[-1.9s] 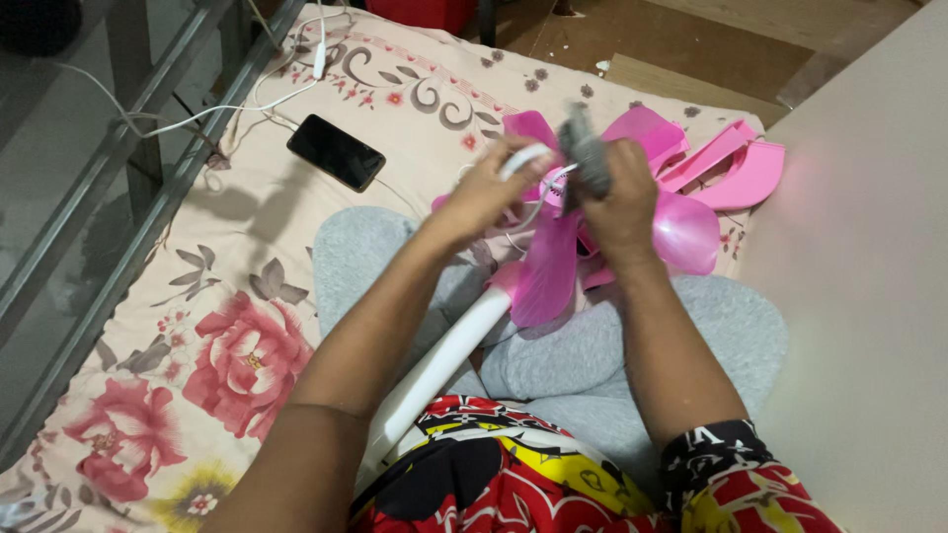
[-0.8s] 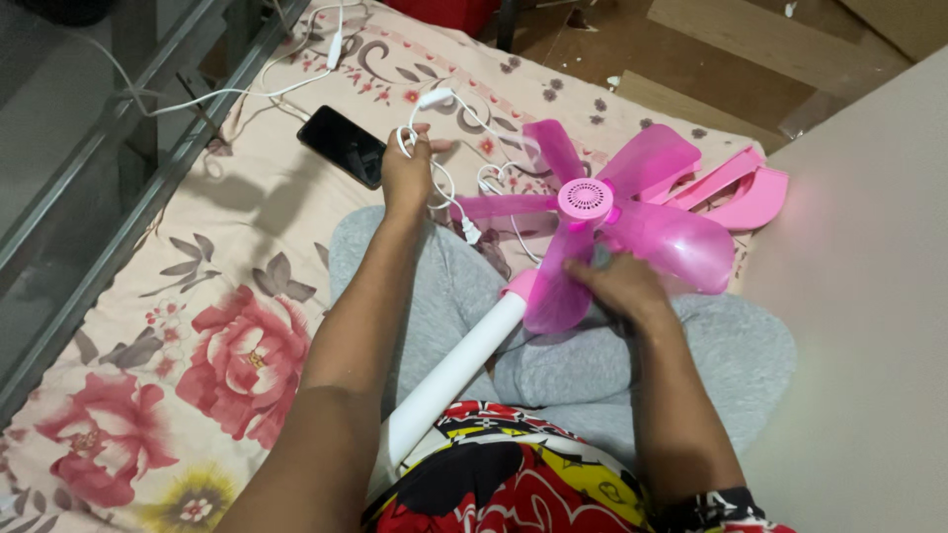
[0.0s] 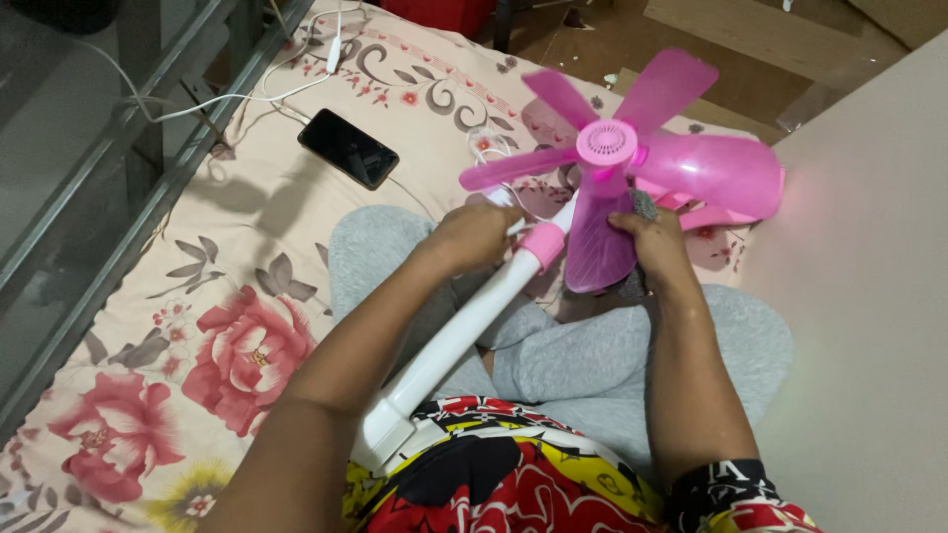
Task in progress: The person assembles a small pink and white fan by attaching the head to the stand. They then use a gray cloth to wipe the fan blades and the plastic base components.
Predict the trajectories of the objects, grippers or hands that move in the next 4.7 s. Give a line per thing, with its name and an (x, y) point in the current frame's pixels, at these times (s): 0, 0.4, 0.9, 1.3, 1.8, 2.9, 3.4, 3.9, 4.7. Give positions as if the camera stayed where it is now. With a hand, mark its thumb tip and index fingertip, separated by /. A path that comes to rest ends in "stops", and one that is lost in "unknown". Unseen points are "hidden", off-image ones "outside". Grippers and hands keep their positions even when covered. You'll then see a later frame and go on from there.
pink and white fan: (597, 181) (608, 190) (620, 197) stops
gray cloth: (641, 222) (638, 216) (621, 167) (612, 215) (629, 206) (599, 187) (647, 179) (662, 157) (569, 174)
white fan power cord: (501, 192) (508, 305) (576, 170) (551, 151) (583, 185) (558, 163) (512, 171) (484, 237) (459, 188)
left hand: (509, 249)/(522, 225) (521, 346)/(575, 362) (619, 179)/(653, 170) (550, 91)/(567, 57) (578, 193)/(591, 199) (560, 134)/(568, 136) (503, 106)/(514, 107) (481, 191)/(477, 169) (559, 188)/(557, 168)
right hand: (617, 217)/(610, 205) (613, 214)/(607, 208) (664, 164)/(613, 142) (630, 185)/(600, 171) (686, 126)/(643, 128) (613, 148)/(596, 158) (709, 138)/(668, 134) (728, 148)/(688, 123) (584, 179)/(578, 166)

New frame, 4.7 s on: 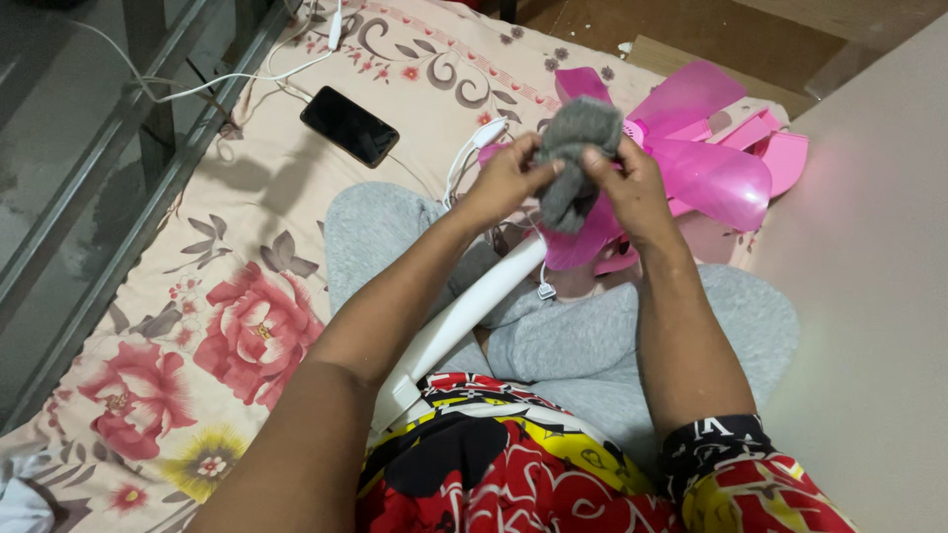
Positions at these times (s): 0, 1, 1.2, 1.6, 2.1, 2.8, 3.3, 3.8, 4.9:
gray cloth: (575, 154) (599, 153) (561, 165) (572, 181) (590, 181) (591, 160) (559, 146) (616, 169) (702, 158)
white fan power cord: (462, 170) (468, 184) (482, 182) (507, 165) (501, 200) (513, 134) (496, 211) (574, 131) (565, 109)
left hand: (565, 169)/(564, 147) (503, 223)/(501, 212) (504, 203)/(498, 187) (498, 158)/(521, 146) (498, 220)/(502, 207) (487, 42)/(520, 50) (560, 164)/(565, 156) (550, 97)/(546, 141) (512, 101)/(514, 137)
right hand: (590, 159)/(584, 146) (608, 161)/(623, 158) (572, 184)/(580, 173) (586, 205)/(597, 192) (608, 198)/(613, 177) (606, 166)/(607, 155) (598, 162)/(583, 123) (644, 146)/(617, 156) (756, 121)/(730, 112)

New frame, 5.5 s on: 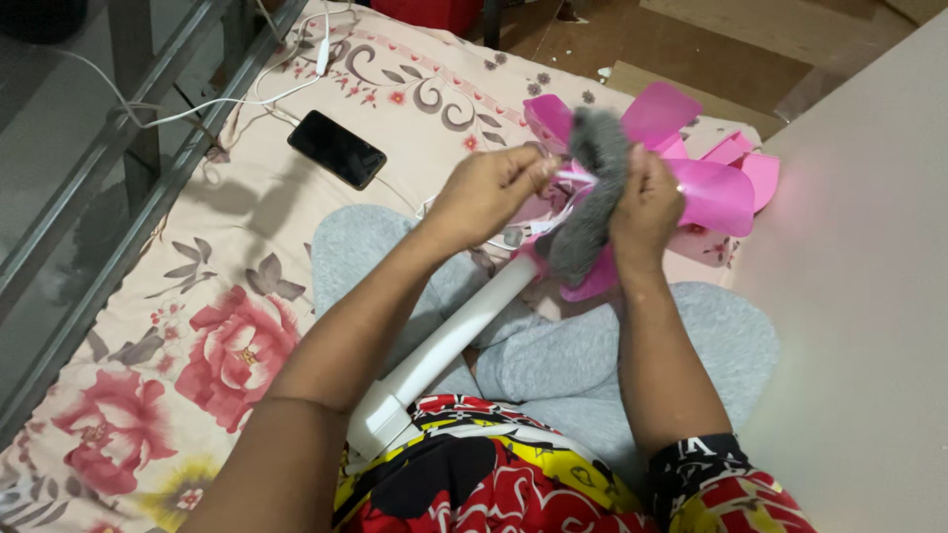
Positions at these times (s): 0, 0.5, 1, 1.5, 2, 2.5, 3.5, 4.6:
gray cloth: (592, 192) (577, 154) (706, 133) (619, 145) (649, 121) (658, 147) (592, 170) (637, 193)
white fan power cord: (570, 178) (497, 247) (585, 108) (582, 173) (582, 176) (578, 136) (655, 133) (598, 155)
left hand: (548, 165)/(533, 191) (560, 153)/(559, 155) (505, 113)/(514, 140) (573, 165)/(572, 181) (545, 172)/(542, 183) (524, 126)/(514, 161) (593, 166)/(587, 171) (544, 163)/(553, 174)
right hand: (642, 149)/(631, 164) (579, 150)/(581, 124) (745, 92)/(741, 90) (632, 125)/(643, 118) (663, 139)/(658, 129) (697, 101)/(692, 100) (620, 159)/(622, 153) (693, 123)/(685, 141)

